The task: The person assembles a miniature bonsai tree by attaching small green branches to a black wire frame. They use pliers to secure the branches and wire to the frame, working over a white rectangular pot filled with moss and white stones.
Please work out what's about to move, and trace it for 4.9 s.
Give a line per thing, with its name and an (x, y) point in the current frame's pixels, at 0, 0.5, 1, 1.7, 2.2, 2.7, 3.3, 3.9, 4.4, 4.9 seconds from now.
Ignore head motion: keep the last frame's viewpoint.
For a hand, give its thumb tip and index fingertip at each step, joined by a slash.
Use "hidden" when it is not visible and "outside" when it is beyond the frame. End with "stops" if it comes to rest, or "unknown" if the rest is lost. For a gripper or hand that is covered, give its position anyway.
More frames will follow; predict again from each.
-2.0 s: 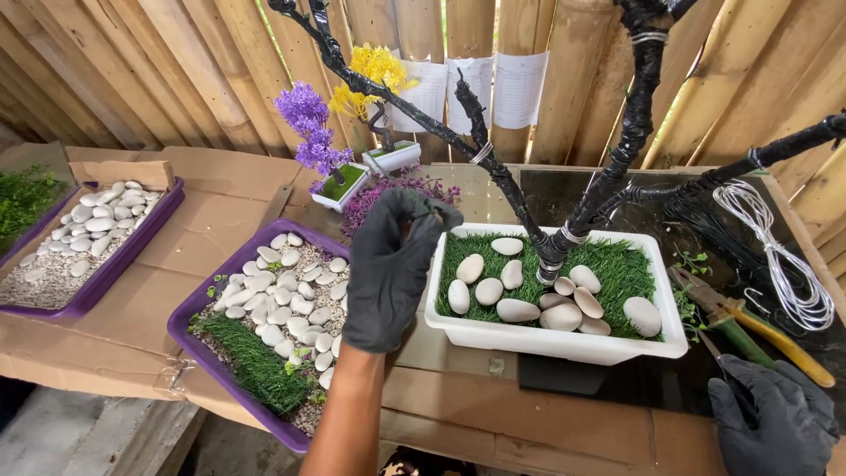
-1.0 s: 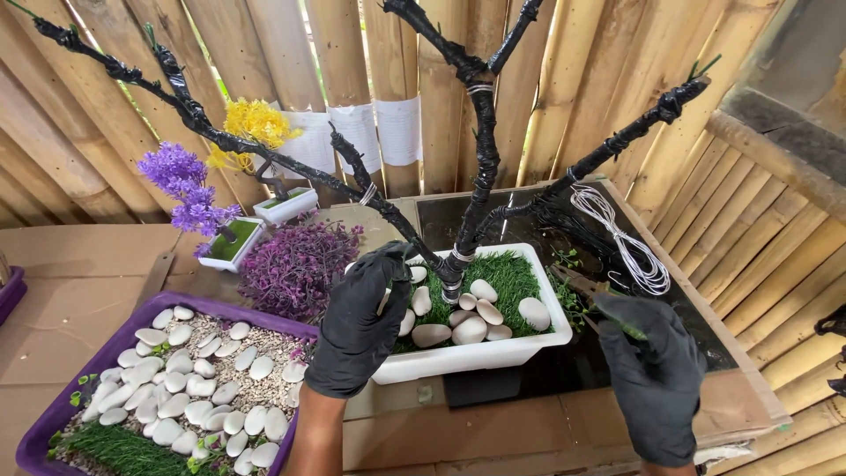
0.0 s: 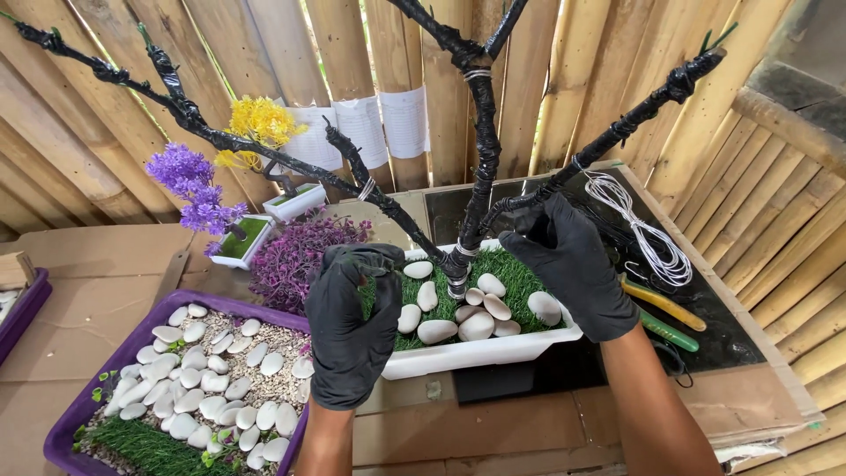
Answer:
long green plastic stem: (393, 266) (528, 193) (568, 220) (633, 182) (581, 159) (597, 162) (577, 142) (571, 154) (575, 160) (568, 159)
left hand: (416, 267)/(401, 262) (514, 226)/(510, 199) (531, 233)/(533, 216) (555, 233)/(559, 206) (554, 228)/(545, 197) (543, 212)/(539, 207) (587, 178)/(578, 136) (577, 180)/(562, 135) (585, 163)/(578, 126) (555, 177)/(572, 144)
right hand: (506, 237)/(517, 214) (495, 243)/(504, 214) (498, 244)/(507, 227) (575, 232)/(567, 228) (565, 229)/(575, 220) (563, 218)/(569, 213) (564, 225)/(569, 217) (532, 235)/(536, 211) (548, 224)/(541, 214) (540, 240)/(557, 209)

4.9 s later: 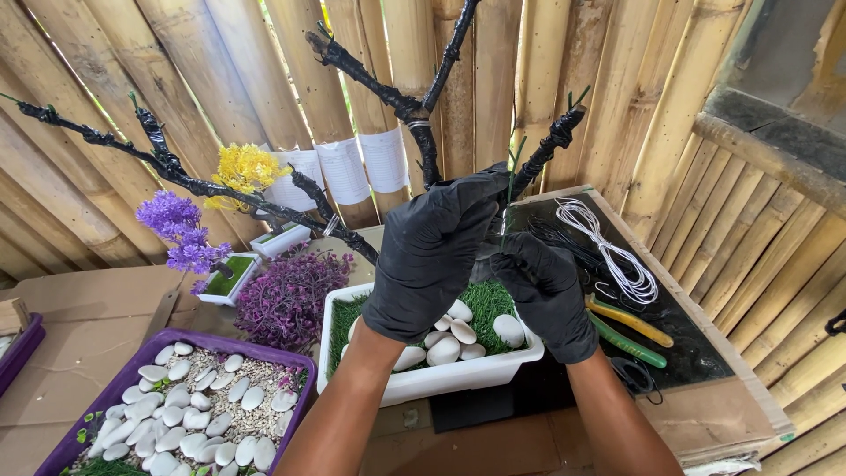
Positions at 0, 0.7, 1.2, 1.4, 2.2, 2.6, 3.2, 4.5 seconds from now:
left hand: (489, 211)/(500, 182) (509, 200)/(497, 170) (508, 207)/(500, 169) (509, 211)/(499, 175) (502, 201)/(497, 176) (506, 203)/(497, 176) (495, 213)/(491, 182) (470, 317)/(473, 321)
right hand: (500, 266)/(510, 237) (495, 283)/(501, 244) (490, 274)/(484, 250) (486, 275)/(478, 250) (491, 266)/(492, 241) (526, 214)/(521, 181) (519, 203)/(505, 184) (563, 183)/(554, 167)

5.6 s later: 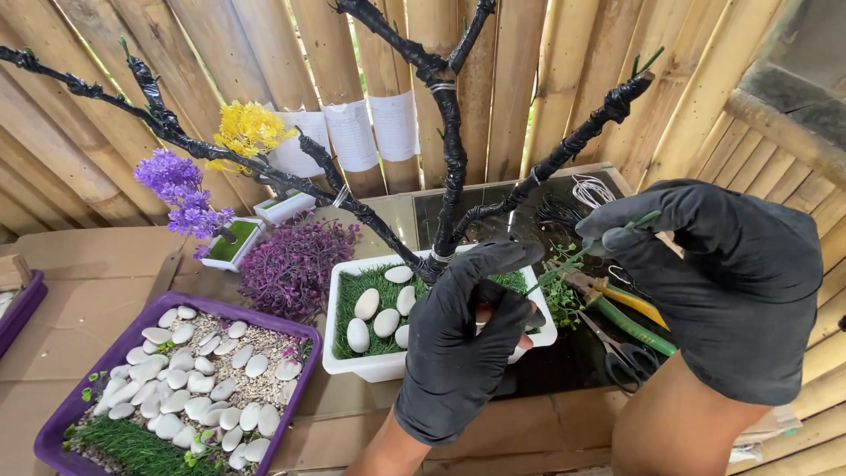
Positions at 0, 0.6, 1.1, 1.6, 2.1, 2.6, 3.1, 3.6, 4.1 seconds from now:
pliers with green and yellow handles: (611, 299) (611, 299) (611, 299) (603, 294) (679, 254) (608, 232) (599, 232) (597, 232) (619, 220)
long green plastic stem: (582, 254) (565, 288) (556, 320) (549, 344) (526, 368) (514, 375) stops
left hand: (517, 298)/(527, 254) (493, 332)/(498, 325) (492, 372)/(488, 355) (489, 370)/(494, 351) (488, 377)/(479, 355) (525, 178)/(511, 137) (528, 156)/(516, 135) (533, 159)/(522, 133) (511, 172)/(522, 144)
right hand: (602, 220)/(604, 220) outside/(806, 287) (652, 314)/(650, 301) (608, 307)/(614, 304) (668, 284)/(678, 283) (606, 255)/(623, 250) (592, 260)/(610, 255) (582, 265)/(601, 260) (612, 248)/(634, 240)

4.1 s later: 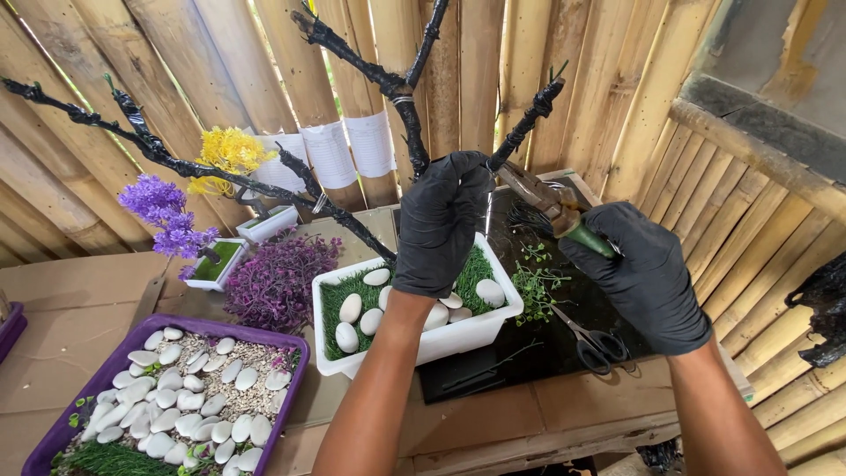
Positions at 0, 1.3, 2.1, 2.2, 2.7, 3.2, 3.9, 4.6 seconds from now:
pliers with green and yellow handles: (566, 218) (585, 212) (578, 208) (576, 202) (577, 175) (584, 177) (590, 178) (582, 190)
left hand: (470, 181)/(478, 157) (482, 185)/(500, 139) (481, 169)/(501, 145) (484, 163)/(501, 148) (480, 170)/(504, 150) (483, 166)/(505, 150) (489, 143)/(500, 168) (461, 174)/(471, 184)
right hand: (563, 243)/(581, 235) (585, 240)/(588, 226) (579, 239)/(591, 224) (581, 234)/(588, 221) (591, 211)/(593, 185) (604, 210)/(601, 185) (601, 214)/(600, 186) (594, 227)/(597, 196)

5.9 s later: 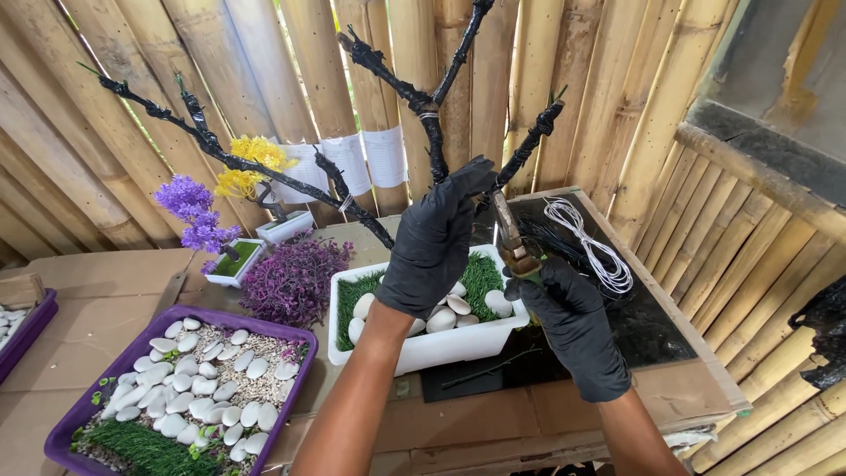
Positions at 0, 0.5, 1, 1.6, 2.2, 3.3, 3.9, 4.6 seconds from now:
pliers with green and yellow handles: (520, 259) (520, 258) (567, 256) (614, 210) (607, 212) (599, 205) (588, 181) (572, 248)
left hand: (472, 201)/(492, 161) (487, 207)/(502, 163) (480, 209)/(504, 170) (487, 210)/(507, 171) (491, 203)/(506, 169) (498, 193)/(500, 163) (489, 177)/(508, 150) (370, 268)/(361, 218)
right hand: (514, 294)/(514, 267) (504, 288)/(507, 270) (568, 284)/(567, 286) (655, 247)/(630, 227) (620, 238)/(613, 233) (612, 224)/(619, 233) (609, 209)/(602, 195) (561, 263)/(565, 270)

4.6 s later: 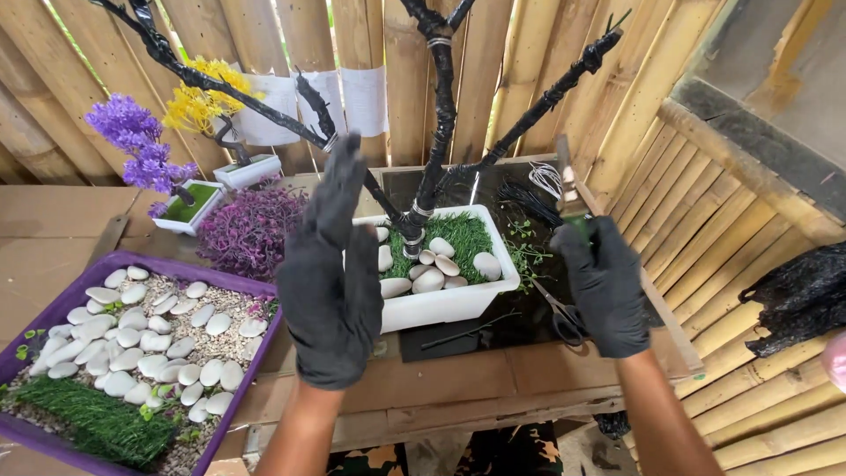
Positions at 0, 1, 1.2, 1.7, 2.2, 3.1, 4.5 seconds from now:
pliers with green and yellow handles: (574, 214) (576, 257) (567, 286) (569, 276) (568, 274) (564, 280) (451, 205)
left hand: (366, 219)/(357, 158) (455, 310)/(470, 297) (479, 317)/(478, 311) (484, 313)/(505, 294) (444, 150)/(456, 147) (430, 124)/(451, 106) (417, 139)/(434, 128)
right hand: (562, 229)/(561, 237) (571, 269)/(565, 281) (564, 301)/(548, 302) (570, 296)/(559, 287) (567, 294)/(556, 283) (569, 299)/(561, 315) (450, 244)/(470, 216)

